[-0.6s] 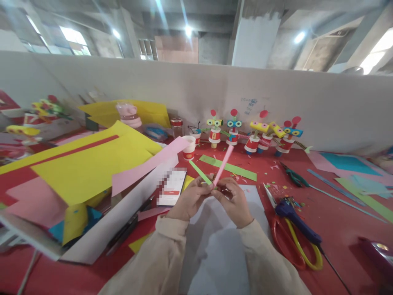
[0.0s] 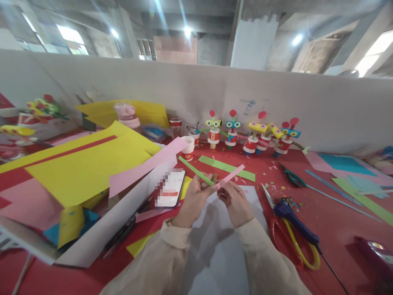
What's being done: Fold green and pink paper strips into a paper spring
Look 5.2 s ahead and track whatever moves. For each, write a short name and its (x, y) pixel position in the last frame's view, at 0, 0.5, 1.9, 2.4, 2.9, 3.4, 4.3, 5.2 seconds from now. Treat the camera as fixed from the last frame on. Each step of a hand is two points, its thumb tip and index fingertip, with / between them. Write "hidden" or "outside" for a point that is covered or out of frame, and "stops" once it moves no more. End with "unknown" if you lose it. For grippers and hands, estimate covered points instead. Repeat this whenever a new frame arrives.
narrow green paper strip: (197, 171) (200, 172) (190, 181) (192, 182) (195, 185) (236, 192) (241, 183) (240, 183)
narrow pink paper strip: (230, 176) (230, 171) (219, 163) (222, 164) (222, 164) (217, 164) (207, 163) (204, 165)
left hand: (220, 187)/(210, 179) (215, 184)/(212, 179) (216, 185)/(216, 183) (218, 183)/(217, 184) (217, 187)/(218, 184) (218, 186)/(214, 184) (217, 187)/(219, 178) (218, 188)/(217, 178)
right hand: (223, 183)/(220, 187) (214, 192)/(212, 186) (217, 187)/(216, 183) (219, 185)/(219, 186) (221, 183)/(221, 186) (219, 187)/(218, 185) stops

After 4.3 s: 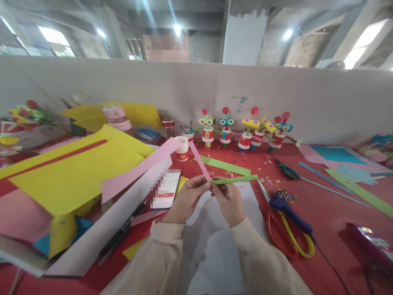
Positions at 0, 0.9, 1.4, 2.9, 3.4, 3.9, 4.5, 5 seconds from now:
narrow green paper strip: (235, 179) (234, 180) (229, 177) (228, 175) (222, 168) (233, 174) (226, 170) (221, 165)
narrow pink paper strip: (200, 161) (197, 164) (196, 164) (198, 165) (195, 166) (201, 167) (201, 169) (203, 170)
left hand: (211, 185)/(213, 176) (212, 186)/(212, 176) (211, 183)/(215, 180) (213, 184)/(215, 182) (212, 185)/(210, 183) (215, 185)/(216, 185) (212, 185)/(209, 184) (210, 182)/(210, 184)
right hand: (212, 184)/(211, 180) (212, 185)/(213, 181) (213, 186)/(214, 182) (207, 188)/(207, 192) (209, 186)/(208, 181) (217, 181)/(215, 183) (232, 174)/(229, 169) (213, 189)/(209, 185)

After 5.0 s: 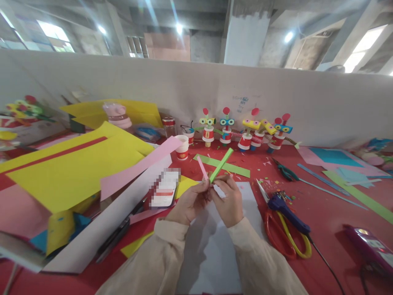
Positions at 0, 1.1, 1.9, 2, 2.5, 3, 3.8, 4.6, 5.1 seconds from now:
narrow pink paper strip: (203, 169) (192, 177) stops
right hand: (213, 188)/(208, 184) (212, 184)/(211, 181) (216, 181)/(215, 180) (216, 180)/(215, 179) (218, 182)/(216, 180) (213, 183)/(215, 180) (215, 182)/(215, 182) (216, 180)/(216, 183) (212, 185)/(213, 181)

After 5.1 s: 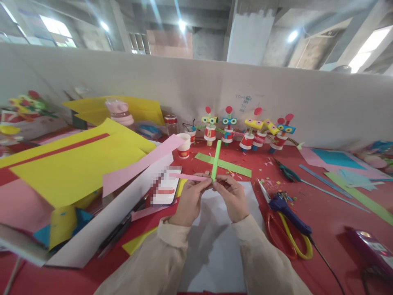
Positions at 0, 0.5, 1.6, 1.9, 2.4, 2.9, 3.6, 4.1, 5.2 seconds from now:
narrow green paper strip: (216, 161) (218, 161) (217, 162) (216, 162) (212, 161) (208, 162) (202, 167) (197, 169) (193, 174)
narrow pink paper strip: (192, 177) (193, 177) (221, 190) (218, 187) (233, 178) (234, 178) (226, 167) (223, 163) (213, 159)

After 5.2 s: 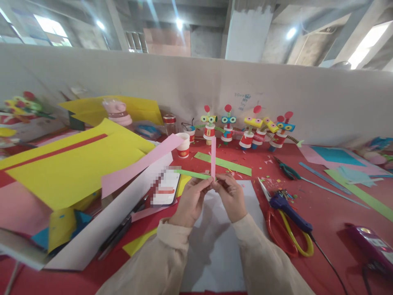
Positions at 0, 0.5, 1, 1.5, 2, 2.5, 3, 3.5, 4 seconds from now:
narrow pink paper strip: (213, 158) (222, 163) (227, 164) (223, 166) (222, 164) (223, 163) (225, 163) (222, 164) (216, 162)
left hand: (214, 179)/(212, 178) (216, 183)/(211, 178) (211, 182)/(210, 176) (214, 183)/(214, 179) (215, 182)/(212, 178) (219, 184)/(217, 178) (216, 184)/(215, 187) (214, 180)/(214, 181) (213, 180)/(211, 180)

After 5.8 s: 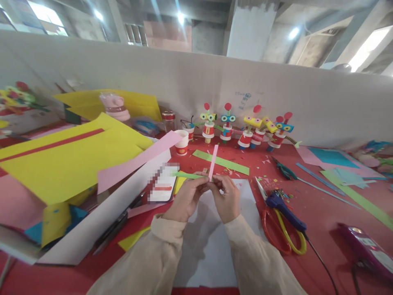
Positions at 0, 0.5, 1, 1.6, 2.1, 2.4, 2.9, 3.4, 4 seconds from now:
narrow green paper strip: (189, 175) (187, 179) (186, 177) (187, 172) (191, 172) (192, 168) (198, 167) (188, 170) (193, 174)
narrow pink paper strip: (213, 162) (211, 162) (211, 159) (211, 160) (212, 160) (215, 160) (222, 164) (214, 157) (217, 160)
right hand: (211, 184)/(211, 179) (211, 183)/(210, 181) (213, 182)/(211, 179) (208, 185)/(209, 181) (207, 185)/(211, 180) (209, 185)/(209, 179) (212, 186)/(211, 189) (211, 184)/(210, 178) (216, 177)/(216, 176)

